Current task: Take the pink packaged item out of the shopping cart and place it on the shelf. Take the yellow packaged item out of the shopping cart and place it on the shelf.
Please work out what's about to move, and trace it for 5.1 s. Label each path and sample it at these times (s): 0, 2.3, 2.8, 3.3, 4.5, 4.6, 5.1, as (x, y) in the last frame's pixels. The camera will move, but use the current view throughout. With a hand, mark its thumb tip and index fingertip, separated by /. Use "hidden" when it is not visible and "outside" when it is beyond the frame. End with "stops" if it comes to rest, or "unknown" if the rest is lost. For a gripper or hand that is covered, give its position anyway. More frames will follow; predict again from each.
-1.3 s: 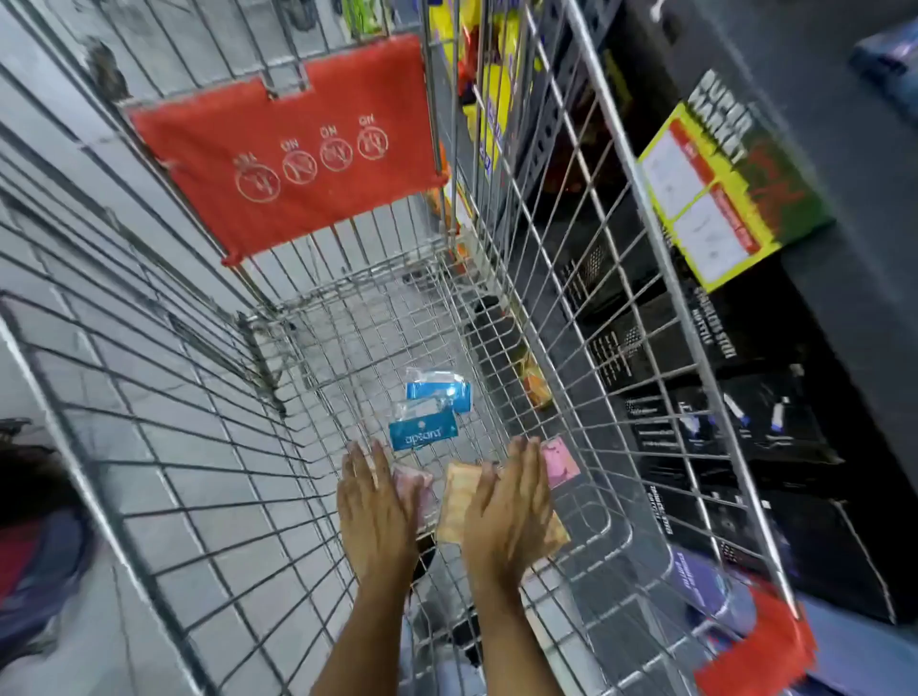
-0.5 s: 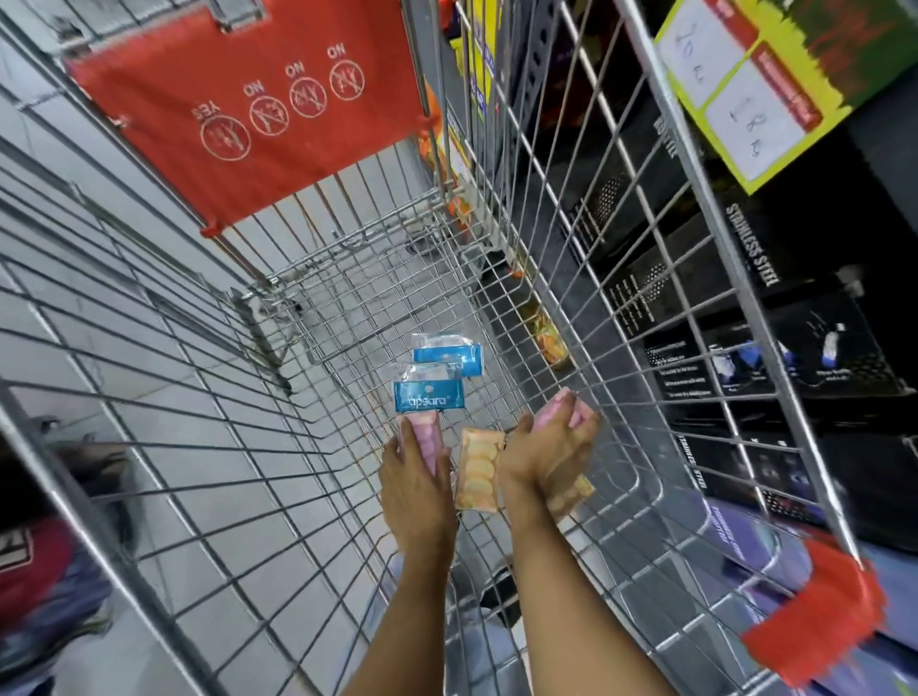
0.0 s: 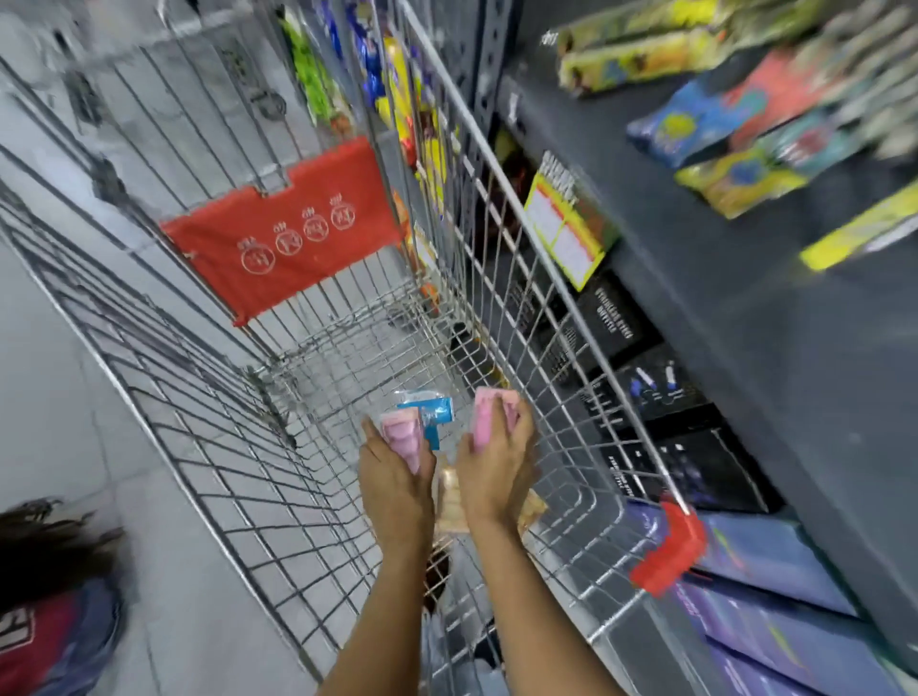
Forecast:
pink eraser pack: (403, 436) outside outside stops
pink eraser pack: (493, 415) hidden outside stops
yellow biscuit-style eraser pack: (449, 499) (449, 499) (449, 499) (449, 499) (453, 473) (453, 472) (459, 434)
yellow biscuit-style eraser pack: (528, 509) (528, 509) (528, 509) (528, 509) (495, 487) (490, 488) (519, 446)
left hand: (430, 434)/(360, 410) outside outside outside (476, 467)/(439, 463) (475, 469)/(439, 466) (467, 426)/(447, 427)

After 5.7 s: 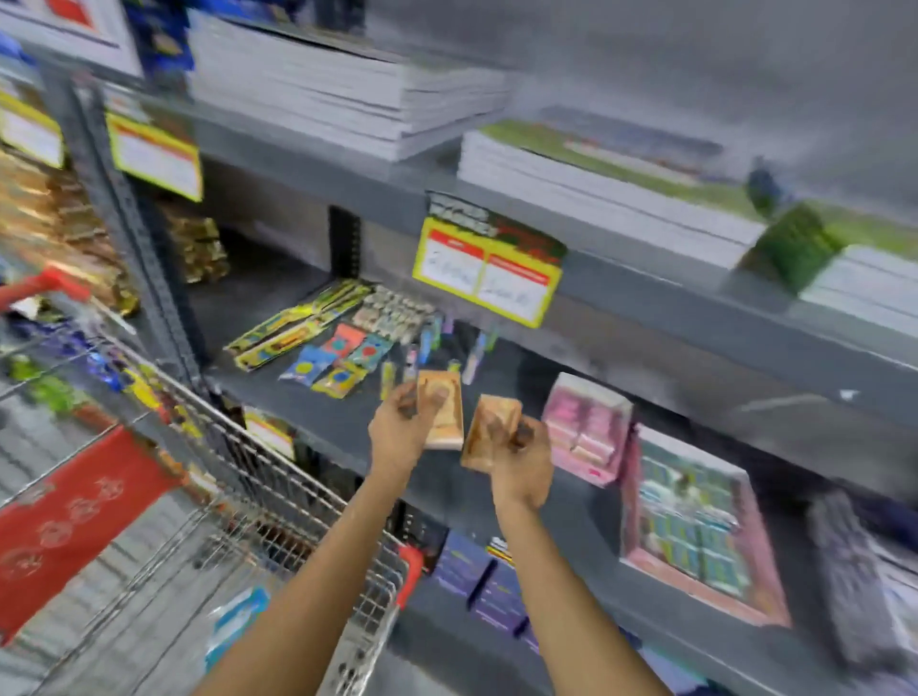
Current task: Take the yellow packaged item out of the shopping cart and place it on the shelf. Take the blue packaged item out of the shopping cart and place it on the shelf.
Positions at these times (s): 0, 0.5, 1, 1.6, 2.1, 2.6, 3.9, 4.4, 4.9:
yellow biscuit-style eraser pack: (440, 408) (567, 443) (570, 411) stops
yellow biscuit-style eraser pack: (491, 431) (616, 462) (613, 434) (605, 424) stops
blue Apsara eraser pack: (227, 641) (227, 641) (227, 641) (227, 641) (227, 641) (227, 641) (227, 641) (213, 637) (183, 632)
blue Apsara eraser pack: (242, 607) (242, 607) (242, 607) (242, 607) (242, 607) (242, 607) (242, 607) (256, 604) (266, 596)
left hand: (439, 391)/(421, 388) (578, 428)/(552, 423) (567, 391)/(545, 395) (562, 413)/(546, 389) (564, 403)/(516, 381) (564, 403)/(518, 379) (215, 631)/(192, 617) (212, 638)/(195, 643) (213, 628)/(170, 635)
right hand: (494, 414)/(513, 425) (638, 438)/(644, 459) (625, 447)/(630, 431) (603, 435)/(627, 424) (620, 424)/(651, 430) (619, 427)/(652, 431) (242, 597)/(238, 569) (276, 602)/(267, 576) (261, 629)/(262, 594)

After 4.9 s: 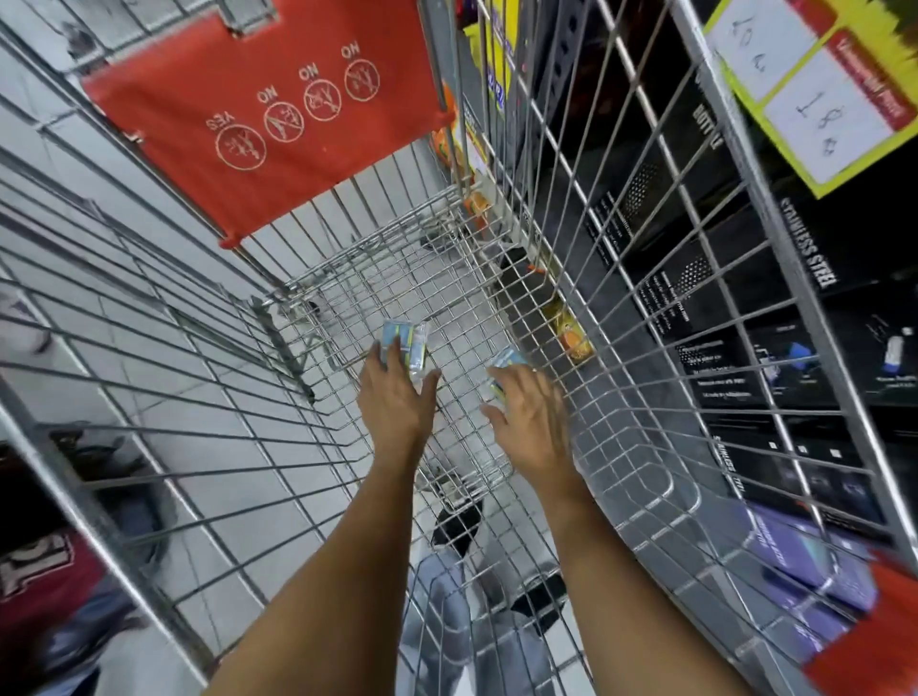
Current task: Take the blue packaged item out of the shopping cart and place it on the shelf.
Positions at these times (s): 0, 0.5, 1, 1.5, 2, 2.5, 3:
blue Apsara eraser pack: (404, 349) (415, 353) (449, 307) hidden hidden hidden hidden
blue Apsara eraser pack: (506, 364) (511, 382) (574, 341) hidden hidden hidden hidden
left hand: (437, 365)/(391, 338) (432, 378)/(388, 329) (497, 334)/(414, 264) unknown
right hand: (487, 401)/(501, 358) (497, 398)/(537, 350) (535, 353)/(638, 310) unknown

